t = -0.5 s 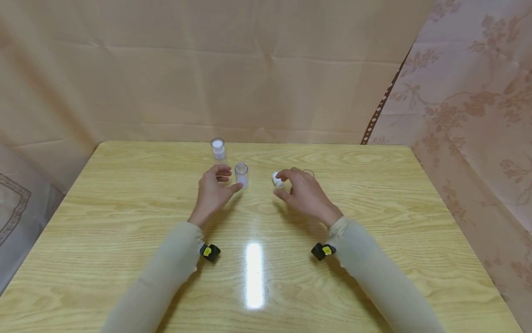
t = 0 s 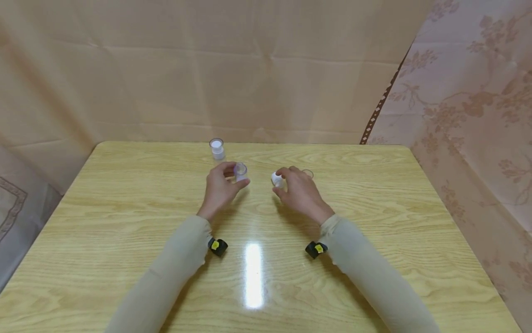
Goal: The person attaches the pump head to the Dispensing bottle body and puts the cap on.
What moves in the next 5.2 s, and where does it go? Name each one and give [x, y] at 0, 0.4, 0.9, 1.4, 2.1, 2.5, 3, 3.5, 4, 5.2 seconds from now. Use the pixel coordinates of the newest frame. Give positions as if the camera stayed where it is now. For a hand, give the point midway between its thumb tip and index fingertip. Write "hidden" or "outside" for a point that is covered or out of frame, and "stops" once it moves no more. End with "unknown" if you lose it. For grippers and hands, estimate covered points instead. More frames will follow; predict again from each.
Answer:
clear bottle body: [241, 175] [241, 175] [240, 176] [239, 175] [240, 175] [242, 176] [245, 177] [249, 178] [251, 180] [253, 182]
white pump head: [277, 179] [276, 179] [275, 177] [274, 178] [276, 175] [279, 174] [280, 172] [280, 167] [276, 167] [273, 173]
left hand: [244, 172] [245, 173] [245, 174] [245, 175] [247, 175] [250, 175] [253, 176] [255, 177] [258, 179] [263, 180]
right hand: [275, 182] [275, 180] [276, 181] [276, 179] [275, 176] [278, 174] [279, 172] [278, 169] [274, 168] [268, 175]

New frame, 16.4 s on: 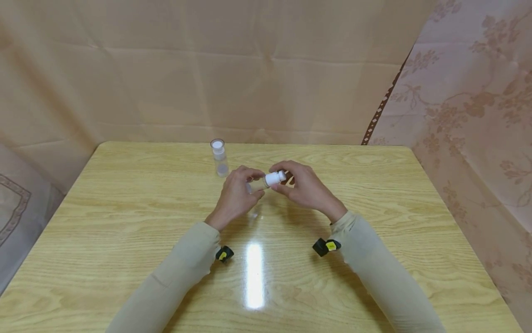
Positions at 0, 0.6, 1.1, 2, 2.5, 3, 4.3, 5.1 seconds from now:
right hand: [272, 180] [272, 179] [271, 181] [272, 180] [272, 181] [271, 182] [301, 175] [303, 179]

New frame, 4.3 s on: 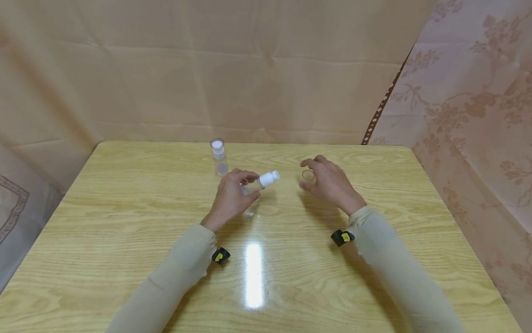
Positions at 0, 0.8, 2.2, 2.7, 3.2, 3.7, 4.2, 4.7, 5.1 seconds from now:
white pump head: [269, 179] [268, 179] hidden [270, 180] [270, 181] [272, 181] [275, 181] [277, 181] [279, 182]
transparent cap: [308, 179] [305, 179] [296, 176] [293, 176] [289, 177] [285, 178] [283, 179] stops
right hand: [301, 175] [303, 179] [299, 174] [297, 176] [293, 177] [289, 178] [286, 179] [284, 181] [281, 183]

